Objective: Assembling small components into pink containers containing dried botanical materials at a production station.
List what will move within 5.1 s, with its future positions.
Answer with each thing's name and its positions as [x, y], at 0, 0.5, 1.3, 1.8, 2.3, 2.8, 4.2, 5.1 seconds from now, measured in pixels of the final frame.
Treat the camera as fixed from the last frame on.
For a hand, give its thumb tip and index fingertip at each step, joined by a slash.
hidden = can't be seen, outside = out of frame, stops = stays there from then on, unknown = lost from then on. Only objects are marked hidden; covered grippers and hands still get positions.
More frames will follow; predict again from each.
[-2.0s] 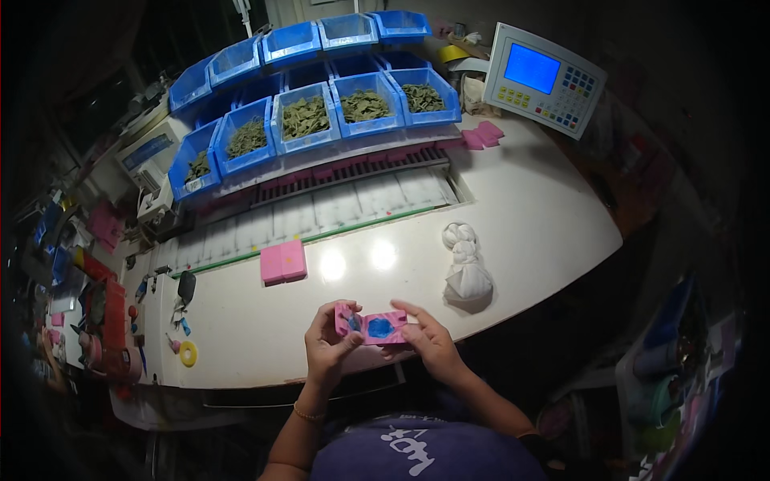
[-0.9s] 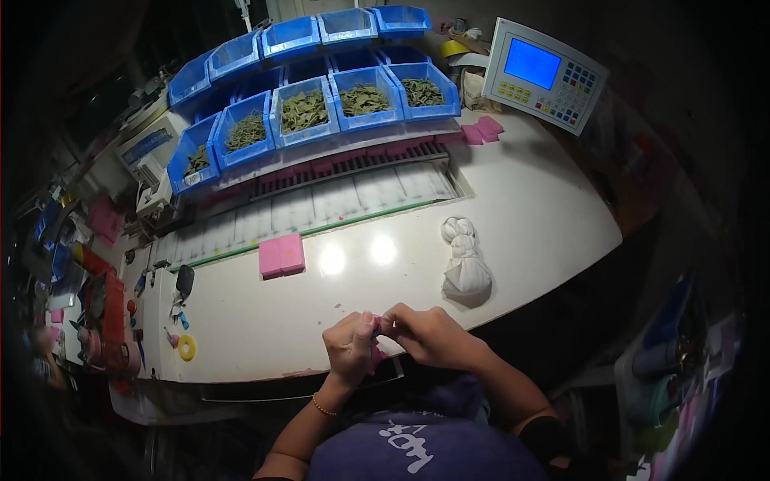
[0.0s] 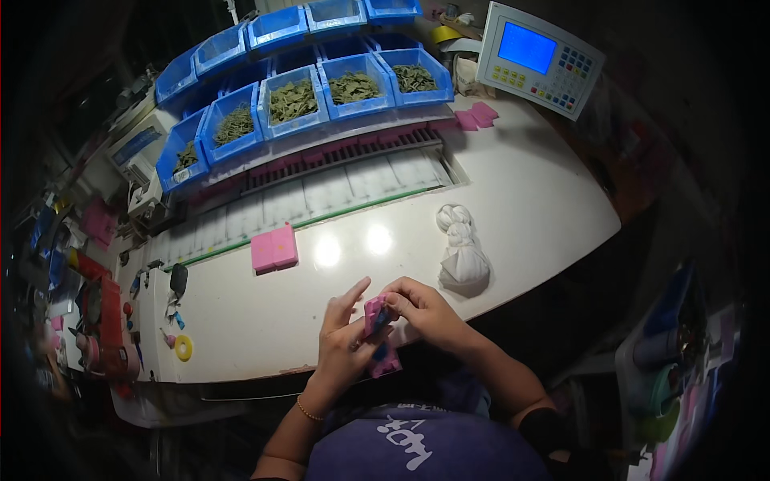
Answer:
pink mold with blue interior: [380, 337] [376, 333] [366, 329] [351, 332] [332, 323] [346, 323] [374, 332] [354, 322]
knotted white cloth pouch: [462, 250] [462, 250] [462, 250] [462, 250] [462, 250] [369, 300] [463, 242] [463, 242]
small green piece with square head: hidden hidden [397, 329] [397, 247] stops
left hand: [389, 335]/[384, 310] [375, 331]/[373, 322] [373, 326]/[370, 315] [356, 318]/[355, 309] [309, 295]/[350, 303] [324, 297]/[356, 307] [372, 331]/[368, 324] [362, 328]/[354, 310]
right hand: [386, 297]/[380, 301] [383, 303]/[370, 290] [406, 321]/[404, 313] [360, 348]/[363, 362] [439, 245]/[449, 223] [391, 326]/[359, 311] [385, 335]/[378, 322] [386, 304]/[380, 273]

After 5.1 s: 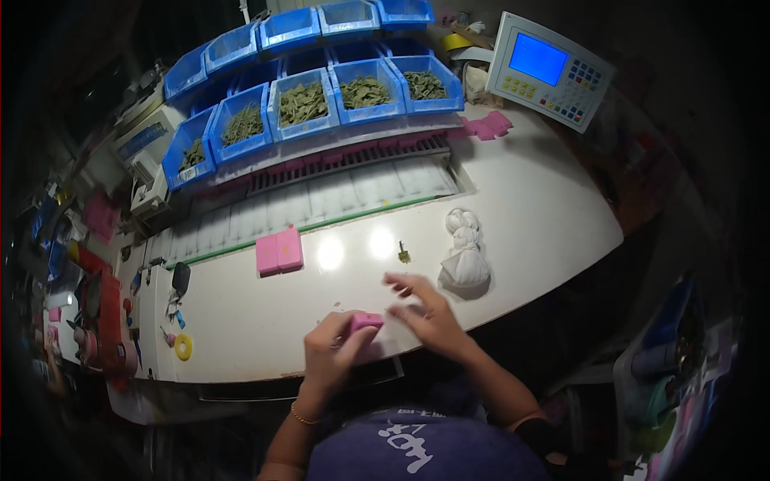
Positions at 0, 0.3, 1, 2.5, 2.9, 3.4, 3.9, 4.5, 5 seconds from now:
pink mold with blue interior: [365, 328] [333, 320] [212, 226] stops
small green piece with square head: [404, 254] [402, 253] [403, 234] [399, 296] [403, 299] [401, 296] [396, 299] [391, 295] [390, 300]
left hand: [367, 333]/[360, 316] [340, 331]/[322, 302] [304, 226]/[294, 216] [380, 313]/[391, 310] [388, 316]/[392, 315] [387, 312]/[395, 306] [382, 309]/[389, 306] [362, 372]/[363, 363] [379, 318]/[383, 317]
right hand: [392, 310]/[388, 280] [417, 247]/[401, 241] [412, 241]/[413, 237] [396, 305]/[385, 304] [398, 309]/[387, 310] [401, 306]/[394, 303] [398, 308]/[391, 306] [387, 306]/[375, 305] [390, 312]/[377, 304]

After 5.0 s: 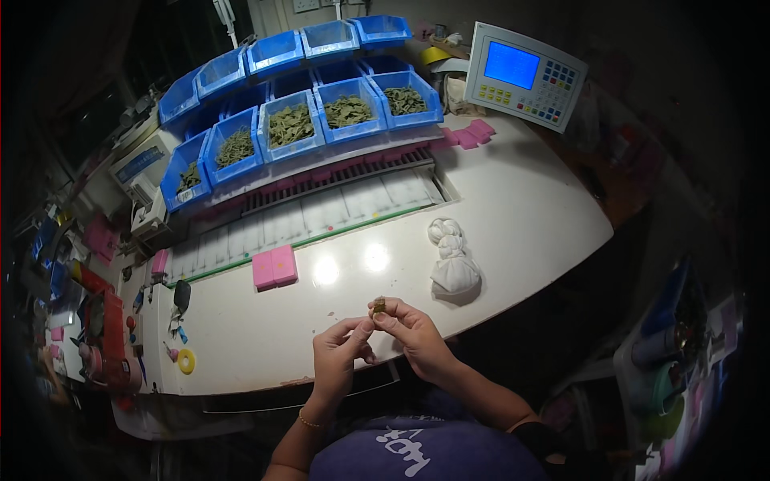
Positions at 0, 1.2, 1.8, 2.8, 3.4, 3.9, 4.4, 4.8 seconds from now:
pink mold with yellow interior: [284, 265] [284, 265] [283, 260] [318, 313] [372, 317] [378, 327] [353, 313] [361, 322]
small green piece with round head and stem: hidden hidden hidden hidden hidden hidden [336, 302] [358, 317]
left hand: [369, 324]/[373, 324] [275, 121]/[270, 128] [295, 276]/[280, 253] [338, 332]/[309, 283] [341, 343]/[338, 325] [380, 341]/[367, 318] [305, 297]/[347, 286] [327, 309]/[358, 307]
right hand: [379, 318]/[367, 312] [402, 311]/[394, 305] [393, 309]/[390, 293] [383, 355]/[378, 342] [360, 340]/[368, 304] [371, 342]/[369, 311] [370, 357]/[379, 317] [361, 336]/[366, 324]

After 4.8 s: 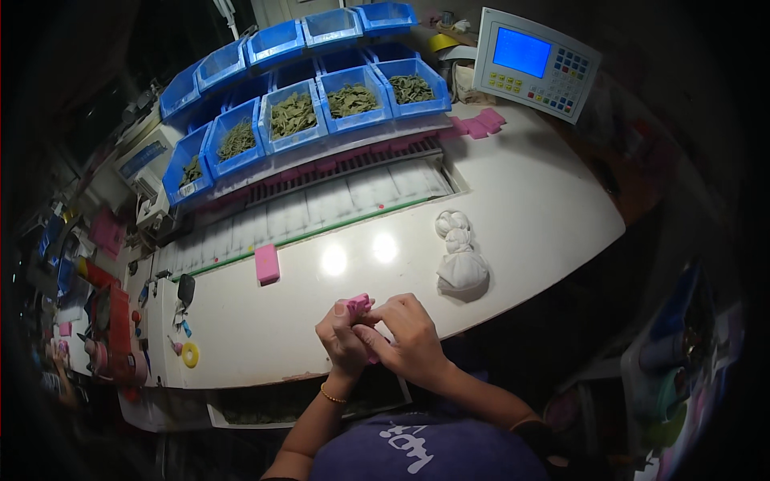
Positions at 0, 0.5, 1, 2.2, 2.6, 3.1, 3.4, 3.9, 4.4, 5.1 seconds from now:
pink mold with yellow interior: [362, 320] [342, 319] [358, 319] [351, 334] [348, 335] [341, 318] [381, 318] [378, 307] [296, 247] [295, 197]
pink mold block: [267, 263] [267, 263] [267, 263] [267, 263] [267, 263] [267, 263] [267, 263] [267, 263] [267, 263] [284, 270]
knotted white cloth pouch: [460, 255] [460, 255] [460, 255] [381, 315] [376, 323] [433, 293] [456, 263] [456, 263] [456, 263] [472, 224]
small green piece with round head and stem: [360, 315] [383, 274] stops
left hand: [330, 304]/[362, 301] [310, 284]/[350, 285] [355, 305]/[358, 295] [321, 283]/[359, 286] [322, 282]/[361, 287] [312, 276]/[347, 277] [345, 296]/[381, 307] [372, 317]/[364, 308] [311, 256]/[298, 242] [292, 267]/[284, 256]
right hand: [364, 332]/[370, 320] [398, 294]/[401, 283] [368, 305]/[366, 297] [388, 336]/[354, 330] [397, 336]/[364, 327] [446, 312]/[420, 283] [381, 323]/[378, 287] [386, 325]/[385, 297] [411, 313]/[406, 302] [453, 258]/[448, 241]

